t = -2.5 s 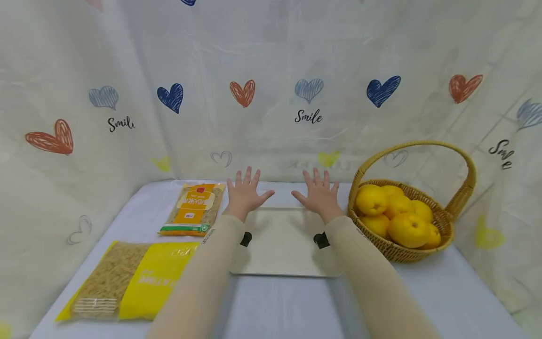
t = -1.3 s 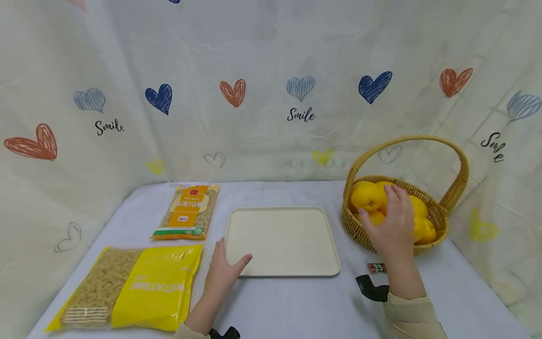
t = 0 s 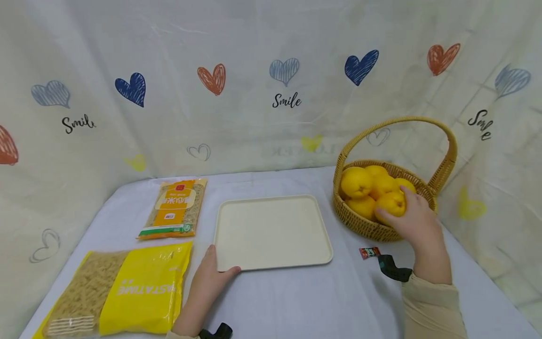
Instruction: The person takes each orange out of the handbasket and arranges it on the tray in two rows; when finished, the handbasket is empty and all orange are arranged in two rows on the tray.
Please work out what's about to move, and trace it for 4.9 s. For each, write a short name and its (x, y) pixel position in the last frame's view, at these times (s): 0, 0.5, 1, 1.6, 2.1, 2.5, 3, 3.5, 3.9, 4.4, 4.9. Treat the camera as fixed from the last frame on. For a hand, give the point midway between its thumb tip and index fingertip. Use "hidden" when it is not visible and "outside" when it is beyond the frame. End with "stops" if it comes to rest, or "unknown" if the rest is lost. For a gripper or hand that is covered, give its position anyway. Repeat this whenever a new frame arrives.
yellow-orange fruit: (390, 205) (390, 204) (329, 187) (238, 183) (225, 195) (225, 202) stops
right hand: (398, 196) (399, 197) (338, 184) (247, 179) (233, 192) (233, 198) (238, 199) (238, 198) (239, 197) (267, 179) (348, 165)

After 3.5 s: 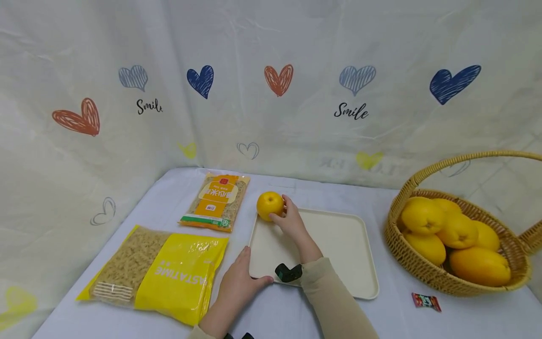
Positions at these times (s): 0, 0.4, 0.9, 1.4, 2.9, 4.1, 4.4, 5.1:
yellow-orange fruit: (423, 217) (423, 217) (423, 217) (423, 217) (427, 211) (322, 202) (303, 200) (296, 207)
right hand: (283, 204) (284, 203) (322, 192) (425, 195) (440, 209) (334, 197) (313, 195) (306, 202)

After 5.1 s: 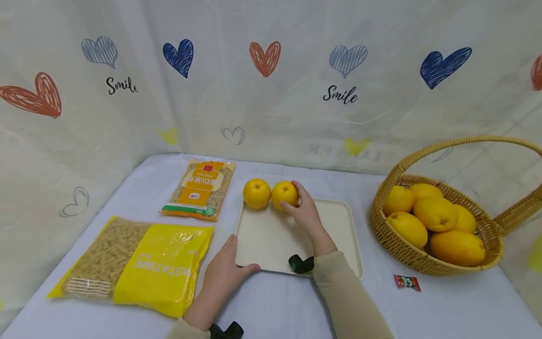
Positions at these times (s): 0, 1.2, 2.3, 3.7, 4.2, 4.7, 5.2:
yellow-orange fruit: (435, 213) (435, 213) (435, 213) (433, 207) (442, 203) (437, 186) (357, 186)
right hand: (294, 191) (294, 194) (306, 184) (447, 203) (458, 198) (452, 184) (367, 184)

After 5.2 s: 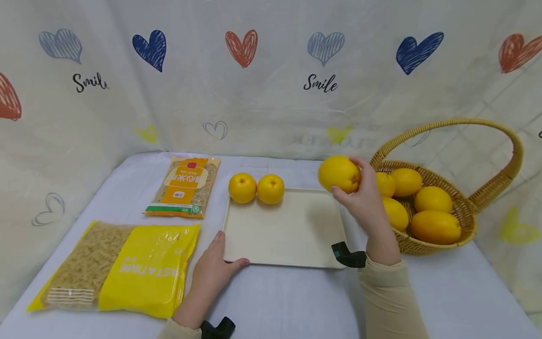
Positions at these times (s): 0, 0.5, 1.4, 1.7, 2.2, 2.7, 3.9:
yellow-orange fruit: (339, 175) (306, 188) (297, 190) (297, 191) (297, 192) (298, 190) (316, 197)
right hand: (349, 173) (316, 183) (308, 188) (310, 188) (312, 188) (312, 187) (402, 190)

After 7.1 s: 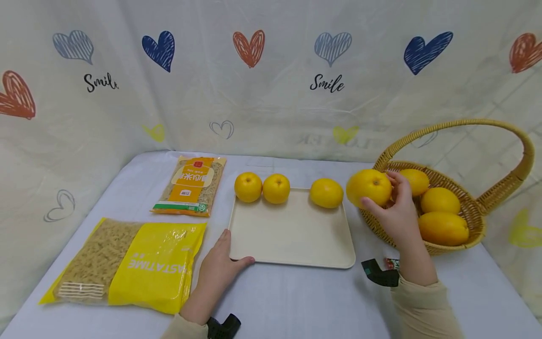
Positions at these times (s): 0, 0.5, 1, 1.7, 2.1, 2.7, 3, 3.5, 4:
yellow-orange fruit: (369, 189) (340, 193) (332, 194) (323, 196) (316, 200) (313, 199) (311, 196) (305, 192) (304, 196)
right hand: (383, 183) (348, 187) (340, 189) (332, 192) (325, 195) (322, 194) (319, 190) (314, 187) (314, 191)

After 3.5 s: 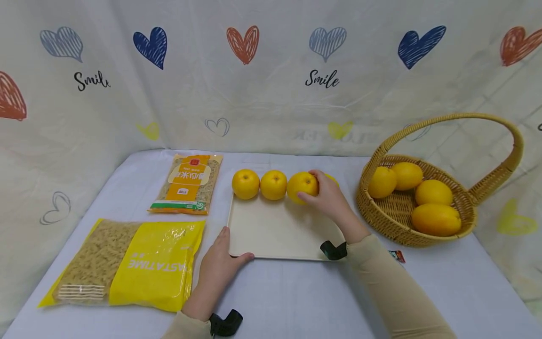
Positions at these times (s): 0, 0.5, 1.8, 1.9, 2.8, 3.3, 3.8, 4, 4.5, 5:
right hand: (311, 183) (311, 187) (309, 189) (309, 190) (307, 188) (309, 190) (331, 181) (337, 183) (337, 185) (344, 180)

